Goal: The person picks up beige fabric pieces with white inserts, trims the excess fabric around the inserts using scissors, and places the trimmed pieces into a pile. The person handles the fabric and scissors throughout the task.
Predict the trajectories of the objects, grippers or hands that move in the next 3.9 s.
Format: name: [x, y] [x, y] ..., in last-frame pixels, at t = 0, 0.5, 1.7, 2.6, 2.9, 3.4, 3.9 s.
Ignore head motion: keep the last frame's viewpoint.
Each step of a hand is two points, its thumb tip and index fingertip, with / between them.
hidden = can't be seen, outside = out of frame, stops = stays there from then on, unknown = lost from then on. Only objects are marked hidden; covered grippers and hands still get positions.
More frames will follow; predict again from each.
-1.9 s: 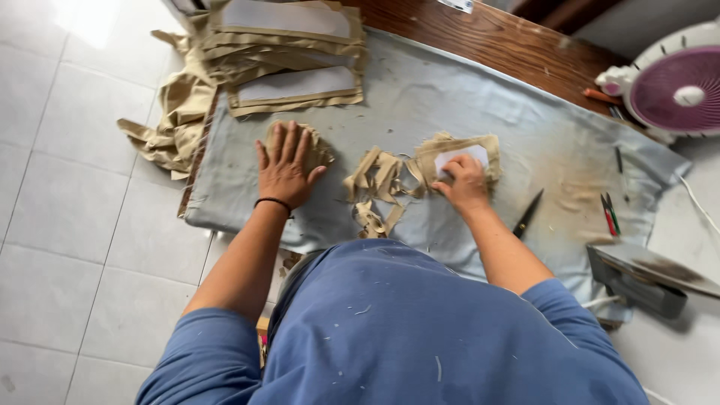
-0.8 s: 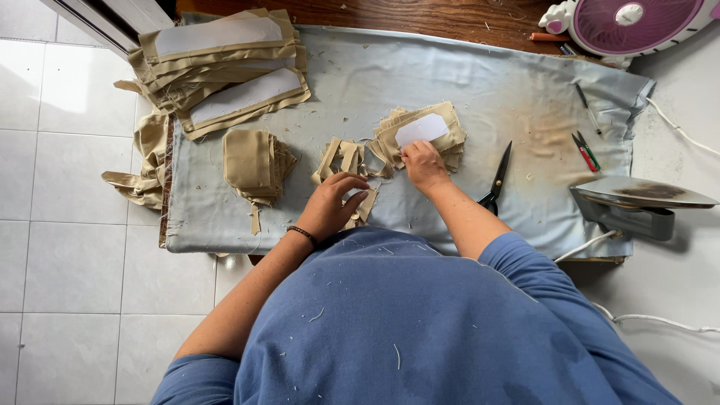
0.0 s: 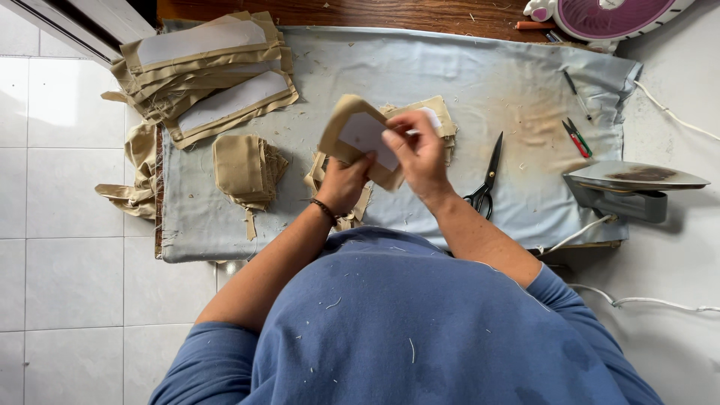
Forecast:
beige fabric piece with white insert: [363, 137] [332, 115] [253, 84] [250, 94] [258, 97] [271, 101] [276, 106]
large black scissors: [489, 180] [489, 180] [366, 154] [355, 160] [354, 155] [356, 149] [367, 152]
left hand: [376, 152]/[372, 136] [332, 121]/[335, 111] [271, 91]/[271, 84] [265, 102]/[266, 91] [272, 105]/[271, 95] [288, 112]/[288, 103] [289, 116]/[281, 99]
right hand: [386, 132]/[391, 122] [422, 152]/[431, 153] [355, 193]/[363, 189] [349, 199]/[366, 199] [347, 194]/[365, 200] [346, 192]/[364, 199] [363, 197]/[379, 197]

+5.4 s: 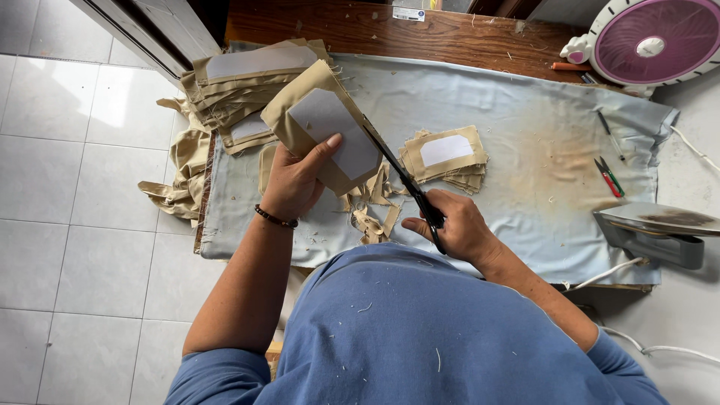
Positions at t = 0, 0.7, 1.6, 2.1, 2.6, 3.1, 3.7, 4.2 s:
beige fabric piece with white insert: [326, 129] [334, 135] [335, 148] [348, 154] [355, 157] [355, 170] [358, 172] [353, 188]
large black scissors: [409, 186] [408, 183] [397, 185] [401, 183] [401, 184] [411, 193] [412, 193] [423, 201]
left hand: [335, 137]/[333, 117] [345, 148]/[340, 125] [330, 139]/[330, 133] [345, 145]/[346, 140] [352, 145]/[353, 146] [363, 151]/[359, 154] [369, 151]/[365, 155] [370, 175]/[368, 172]
right hand: [403, 221]/[423, 215] [404, 219]/[426, 219] [391, 223]/[414, 221] [391, 218]/[414, 220] [394, 214]/[415, 219] [408, 228]/[425, 226] [411, 226]/[428, 230] [431, 236]/[448, 225]

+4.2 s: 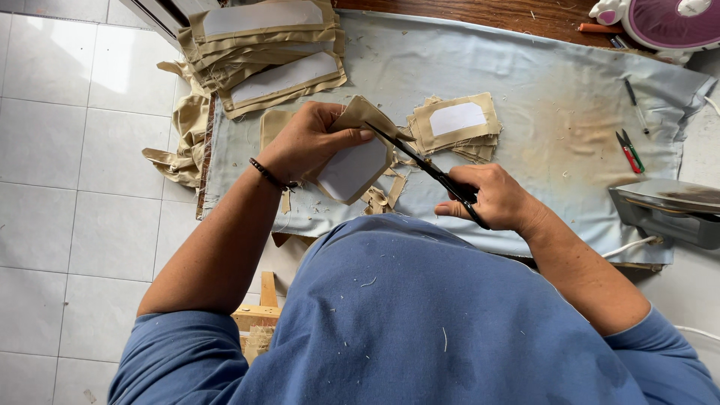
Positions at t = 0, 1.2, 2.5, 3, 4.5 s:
beige fabric piece with white insert: [356, 152] [361, 159] [371, 145] [382, 140] [406, 157]
large black scissors: [430, 169] [429, 162] [537, 185] stops
left hand: [374, 138]/[372, 136] [371, 131]/[366, 145] [394, 141]/[378, 141] [377, 127]/[380, 111] [394, 144]/[398, 129]
right hand: [437, 206]/[456, 195] [424, 195]/[447, 196] [385, 156]/[390, 154] [395, 155]/[403, 163] [424, 138]/[420, 127]

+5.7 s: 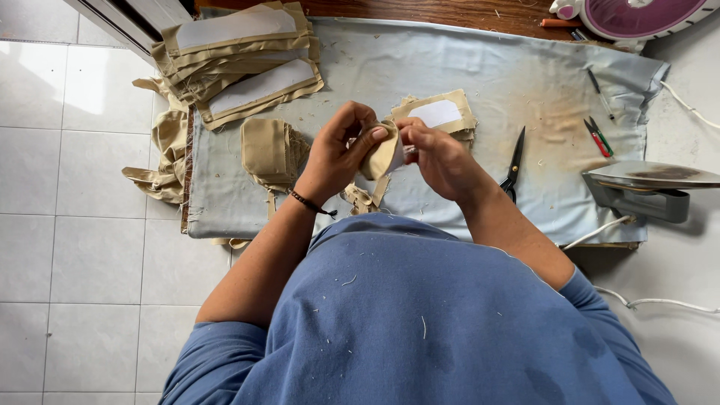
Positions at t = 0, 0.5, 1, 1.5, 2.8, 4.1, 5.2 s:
beige fabric piece with white insert: [382, 152] [394, 147] [399, 165] [398, 151] [396, 118] [384, 112] [387, 149]
left hand: [379, 131]/[374, 126] [375, 139]/[371, 106] [386, 155]/[387, 115] [391, 156]/[374, 110] [392, 130]/[370, 124] [361, 118]/[355, 126] [369, 119]/[376, 114]
right hand: [412, 134]/[389, 141] [402, 140]/[409, 134] [408, 145]/[407, 141] [400, 135]/[431, 117] [411, 106]/[422, 97] [405, 96]/[414, 85] [401, 115]/[397, 109]

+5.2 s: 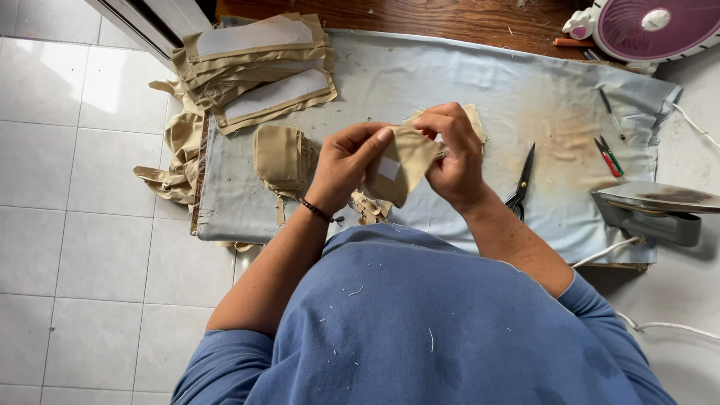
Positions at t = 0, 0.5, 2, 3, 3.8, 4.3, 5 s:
beige fabric piece with white insert: [401, 162] [402, 152] [399, 139] [395, 161] [376, 154] [370, 161] [356, 155]
left hand: [383, 131]/[390, 127] [376, 136]/[381, 133] [375, 102]/[373, 93] [389, 150]/[382, 138] [348, 128]/[344, 132] [345, 141]/[340, 141] [324, 146]/[328, 147]
right hand: [415, 130]/[413, 124] [453, 105]/[448, 108] [396, 131]/[402, 127] [394, 137]/[400, 112] [399, 127]/[404, 139] [383, 129]/[398, 142] [377, 128]/[382, 135]

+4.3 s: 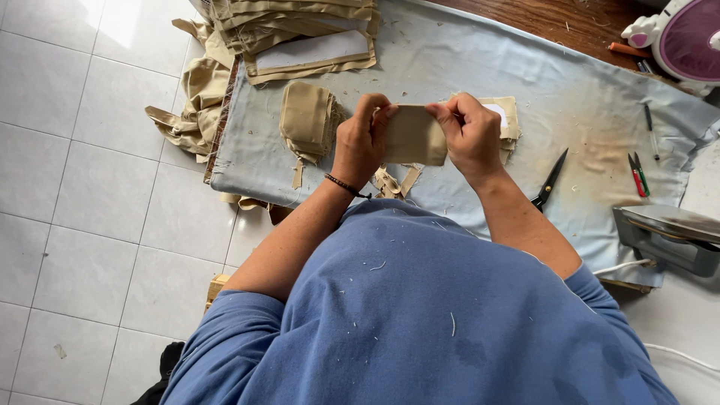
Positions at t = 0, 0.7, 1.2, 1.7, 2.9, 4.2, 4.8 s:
beige fabric piece with white insert: [412, 135] [395, 127] [305, 115] [313, 114] stops
beige fabric piece with white insert: [485, 117] [485, 117] [485, 117] [479, 119] [428, 110] [388, 39] [376, 40]
large black scissors: [546, 190] [546, 190] [546, 190] [546, 190] [546, 190] [514, 154] [443, 128]
left hand: [391, 108]/[385, 107] [365, 111]/[368, 113] [294, 134]/[272, 124] [342, 130]/[327, 96] [427, 115]/[428, 97] [398, 53]/[402, 42] [393, 51]/[393, 40]
right hand: [431, 103]/[443, 120] [424, 102]/[426, 110] [439, 127]/[441, 124] [479, 145]/[484, 138] [477, 123]/[487, 113] [493, 187]/[490, 176] [427, 165]/[436, 169]

